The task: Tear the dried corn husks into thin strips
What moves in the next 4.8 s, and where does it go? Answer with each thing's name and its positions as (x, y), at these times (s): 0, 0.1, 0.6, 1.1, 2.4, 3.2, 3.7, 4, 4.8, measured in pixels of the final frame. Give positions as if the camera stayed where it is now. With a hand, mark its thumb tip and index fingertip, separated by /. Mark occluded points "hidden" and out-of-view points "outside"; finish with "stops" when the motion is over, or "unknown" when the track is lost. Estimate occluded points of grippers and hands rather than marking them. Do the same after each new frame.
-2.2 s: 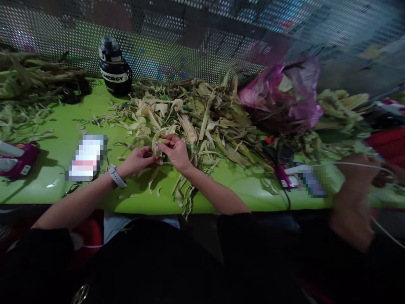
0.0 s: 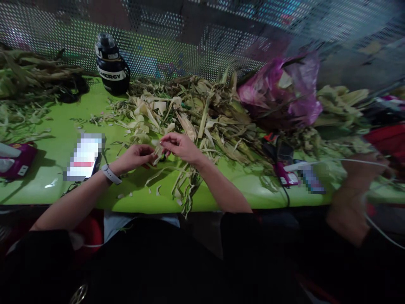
pale dried corn husk: (158, 151) (157, 147) (159, 143) (158, 150) (155, 137) (160, 144) (157, 148) stops
left hand: (159, 158)/(157, 158) (158, 155)/(155, 155) (157, 152)/(154, 153) (158, 157)/(159, 156) (145, 147)/(146, 144) (152, 149)/(150, 143) (154, 151)/(153, 149) stops
right hand: (159, 146)/(160, 146) (165, 134)/(165, 134) (171, 128)/(171, 129) (159, 155)/(159, 154) (193, 121)/(192, 122) (172, 151)/(168, 150) (160, 153)/(164, 156) (160, 153)/(165, 157) (165, 150)/(167, 151)

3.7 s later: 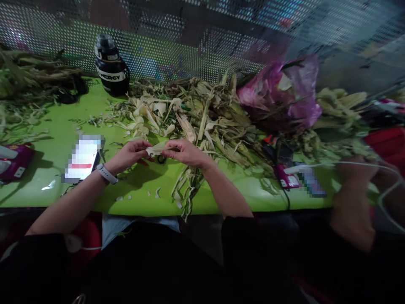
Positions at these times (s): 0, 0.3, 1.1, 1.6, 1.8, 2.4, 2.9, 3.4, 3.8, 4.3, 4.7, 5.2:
pale dried corn husk: (156, 149) (155, 152) (157, 151) (148, 146) (147, 145) (146, 144) (142, 147) (142, 147) (139, 145) (141, 148) (123, 140) (146, 149)
left hand: (154, 153)/(153, 150) (154, 155)/(156, 151) (154, 155)/(154, 153) (149, 154)/(149, 139) (146, 147)/(140, 126) (151, 153)/(163, 147) (140, 135)/(148, 143) (141, 139)/(153, 143) (138, 136)/(151, 139) (136, 134)/(151, 136) (106, 116)/(128, 119) (145, 141)/(159, 135)
right hand: (160, 155)/(163, 158) (159, 155)/(164, 159) (165, 152)/(166, 153) (150, 155)/(153, 162) (149, 157)/(152, 166) (145, 159)/(148, 168) (149, 156)/(152, 153) (146, 162)/(153, 163) (147, 162)/(149, 160) (144, 168)/(150, 170) (153, 181)/(157, 185) (149, 157)/(145, 157)

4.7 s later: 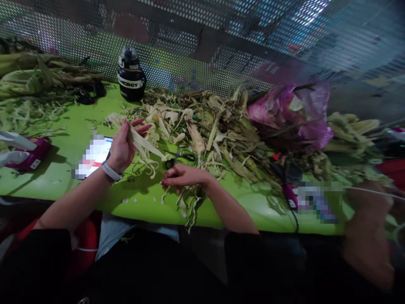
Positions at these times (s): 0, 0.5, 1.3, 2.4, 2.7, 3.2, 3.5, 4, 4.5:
pale dried corn husk: (138, 142) (160, 153) (153, 153) (154, 150) (151, 148) (149, 146) (150, 146) (148, 146) (148, 149)
left hand: (126, 118)/(144, 122) (161, 145)/(173, 141) (149, 131)/(159, 140) (151, 133)/(159, 142) (144, 129)/(155, 136) (145, 132)/(157, 135) (144, 129)/(156, 134) (140, 130)/(150, 133) (136, 131)/(147, 132)
right hand: (163, 185)/(165, 189) (162, 161)/(156, 161) unknown

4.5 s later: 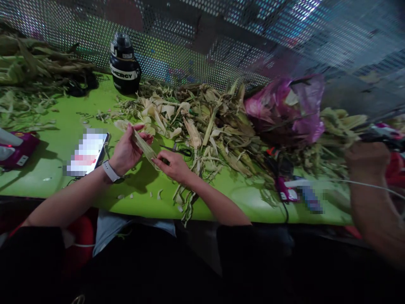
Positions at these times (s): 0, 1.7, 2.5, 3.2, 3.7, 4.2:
pale dried corn husk: (143, 144) (163, 126) (157, 134) (160, 135) (171, 131) (150, 112)
left hand: (130, 126)/(141, 127) (156, 135)/(164, 143) (161, 146)/(161, 147) (164, 152)/(163, 153) (166, 153)/(164, 154) (138, 122)/(136, 121)
right hand: (152, 160)/(157, 164) (166, 141)/(166, 152) (155, 151)/(156, 164) (162, 142)/(161, 150) (166, 140)/(162, 148) (172, 135)/(171, 137)

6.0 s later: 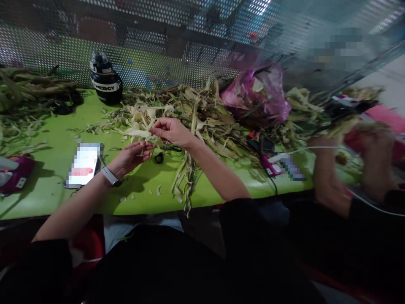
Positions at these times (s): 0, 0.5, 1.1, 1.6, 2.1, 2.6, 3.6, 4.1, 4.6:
pale dried corn husk: (140, 135) (149, 140) (159, 141) (155, 141) (154, 143) (163, 149) (158, 134) (161, 133) (165, 143)
left hand: (146, 145)/(147, 145) (152, 152)/(152, 153) (151, 152)/(150, 154) (147, 148)/(149, 149) (151, 152)/(150, 153) (159, 163)/(157, 168) (153, 132)/(155, 136) (150, 146)/(153, 148) (157, 146)/(155, 150)
right hand: (146, 130)/(154, 133) (158, 127)/(164, 133) (184, 118)/(185, 127) (159, 153)/(164, 154) (157, 140)/(162, 142) (164, 144)/(169, 143) (161, 143)/(162, 145) (166, 140)/(166, 143) (163, 141)/(161, 143)

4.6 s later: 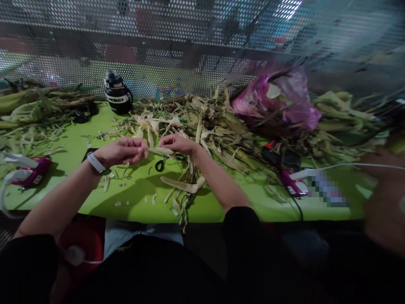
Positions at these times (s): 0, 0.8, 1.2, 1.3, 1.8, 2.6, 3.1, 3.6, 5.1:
pale dried corn husk: (159, 151) (168, 202) (166, 185) (165, 178) (166, 175) (172, 171) (164, 155) (153, 158) (132, 146)
left hand: (148, 154)/(147, 158) (160, 204)/(159, 209) (157, 192)/(158, 196) (154, 181)/(154, 185) (152, 167)/(149, 172) (158, 164)/(157, 169) (152, 153)/(152, 155) (153, 154)/(153, 155) (126, 133)/(126, 136)
right hand: (158, 149)/(159, 151) (89, 179)/(87, 163) (114, 152)/(114, 151) (139, 145)/(139, 151) (160, 168)/(155, 168) (156, 162)/(159, 165) (170, 142)/(168, 143) (155, 160)/(152, 157) (171, 150)/(172, 154)

